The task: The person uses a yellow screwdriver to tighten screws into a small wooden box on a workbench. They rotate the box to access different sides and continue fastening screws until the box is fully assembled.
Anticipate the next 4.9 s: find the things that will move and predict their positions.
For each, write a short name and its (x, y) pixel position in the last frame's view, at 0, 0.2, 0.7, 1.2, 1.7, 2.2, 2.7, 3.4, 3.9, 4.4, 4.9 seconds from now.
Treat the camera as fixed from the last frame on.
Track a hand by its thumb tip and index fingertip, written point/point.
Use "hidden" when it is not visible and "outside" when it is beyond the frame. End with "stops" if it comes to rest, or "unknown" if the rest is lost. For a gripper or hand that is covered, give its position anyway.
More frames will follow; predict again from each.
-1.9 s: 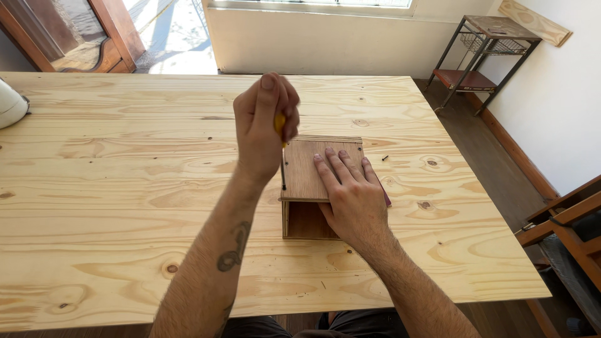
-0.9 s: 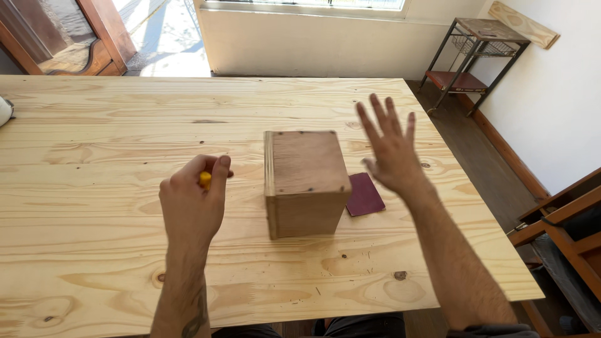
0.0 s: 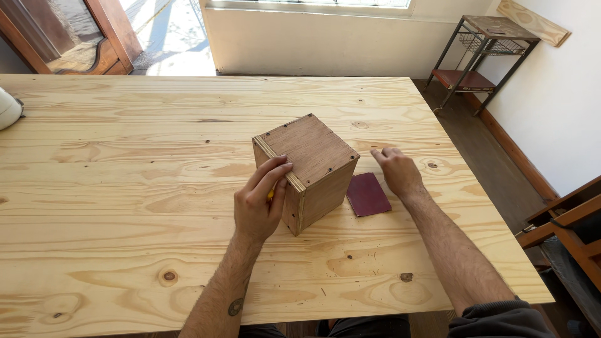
yellow screwdriver: (271, 194) (271, 197) (270, 199) (271, 198) (234, 195) (287, 136) (296, 141) (298, 157) (302, 160) (307, 164) (305, 167)
black screw: hidden (373, 131) (306, 176) (306, 179) (306, 176) stops
left hand: (281, 179)/(292, 168) (281, 182)/(292, 168) (282, 183)/(291, 167) (282, 183)/(291, 168) (212, 163)/(238, 189) (260, 50)/(276, 99) (273, 49)/(286, 98) (289, 60)/(295, 104) (302, 58)/(304, 106) (302, 63)/(301, 108) (304, 61)/(313, 107)
right hand: (387, 164)/(375, 155) (377, 131)/(375, 120) (309, 176)/(304, 170) (311, 179)/(303, 176) (327, 192)/(334, 155) (323, 185)/(333, 152) stops

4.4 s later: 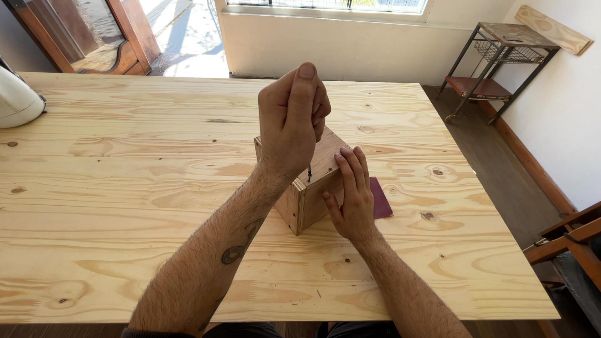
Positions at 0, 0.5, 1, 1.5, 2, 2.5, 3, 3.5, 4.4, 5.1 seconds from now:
yellow screwdriver: (309, 166) (307, 169) (305, 123) (311, 125) (310, 124) (321, 122) (318, 129) (307, 130) (313, 137) (313, 135)
left hand: (307, 68)/(305, 112) (309, 66)/(317, 110) (299, 77)/(314, 88) (316, 67)/(337, 52) (297, 70)/(321, 80) (308, 77)/(335, 102) (288, 165)/(303, 145) (308, 201)/(302, 164) stops
right hand: (327, 188)/(338, 156) (324, 190)/(336, 155) (327, 187)/(338, 156) (328, 187)/(339, 157) (327, 186)/(337, 156) (367, 127)/(359, 68) (297, 107)/(301, 80) (293, 102)/(288, 83) (291, 111)/(301, 96) (303, 109)/(305, 89)

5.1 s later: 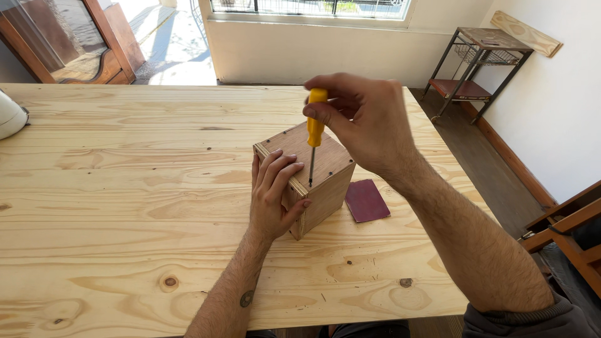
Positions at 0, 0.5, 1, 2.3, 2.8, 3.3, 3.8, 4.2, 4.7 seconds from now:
right hand: (305, 110)/(305, 90) (309, 122)/(307, 97) (311, 121)/(277, 102) (295, 136)/(303, 118) (314, 128)/(283, 109) (319, 118)/(286, 82) (303, 123)/(292, 89) (297, 126)/(308, 93) (304, 126)/(298, 103)

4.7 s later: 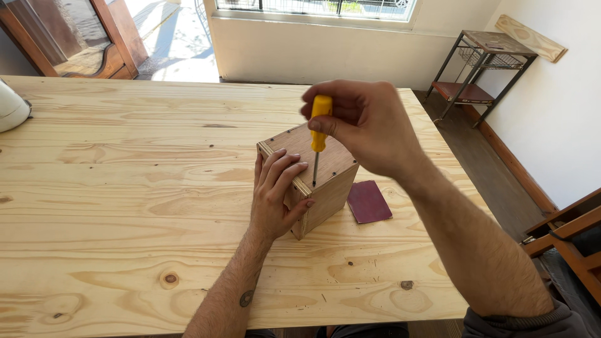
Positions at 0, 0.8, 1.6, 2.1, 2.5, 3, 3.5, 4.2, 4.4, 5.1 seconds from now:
small wooden box: (308, 178) (315, 184) (314, 191) stops
yellow screwdriver: (318, 138) (319, 139) (304, 124) (291, 161) (298, 164) (300, 164) (291, 166) (289, 142) (301, 149) (290, 169)
black screw: (314, 184) (321, 186) (301, 197) (300, 196) (297, 198) (300, 198) (297, 199) (299, 198) (302, 196) (297, 198)
left hand: (314, 199)/(305, 166) (276, 174)/(278, 133) (299, 85)/(310, 97) (287, 73)/(293, 108) (308, 96)/(300, 142) (308, 95)/(301, 144) (274, 96)/(280, 138) (282, 68)/(287, 114) (304, 80)/(303, 125) (265, 92)/(264, 137)
right hand: (310, 125)/(304, 102) (305, 129)/(314, 86) (332, 202)/(352, 216) (333, 189)/(326, 181) (335, 193)/(326, 179) (333, 192)/(328, 177) (334, 190)/(327, 180) stops

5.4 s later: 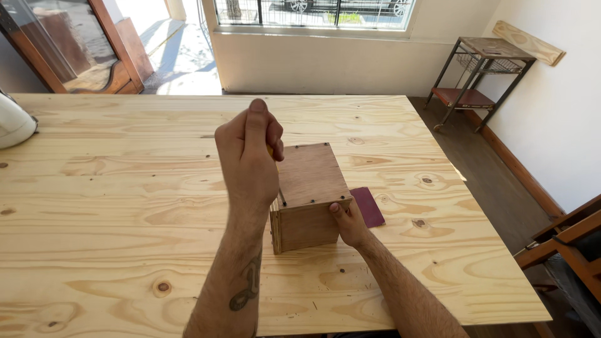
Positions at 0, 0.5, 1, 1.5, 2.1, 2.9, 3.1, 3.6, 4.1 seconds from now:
yellow screwdriver: (272, 158) (277, 152) (278, 152) (283, 170) (279, 154) (280, 188) (278, 171) (266, 182) (378, 218)
left hand: (258, 101)/(276, 146) (264, 87)/(287, 124) (272, 90)/(281, 129) (277, 98)/(271, 137) (280, 91)/(282, 126) (279, 97)/(290, 133) (277, 102)/(273, 136) (260, 133)/(264, 171) (426, 295)/(402, 265)
right hand: (326, 195)/(319, 190) (327, 195)/(321, 189) (326, 193)/(319, 190) (326, 195)/(320, 193) (328, 197)/(316, 195) (331, 198)/(318, 191) (334, 200)/(322, 188) (339, 203)/(320, 190) (401, 174)/(359, 195)

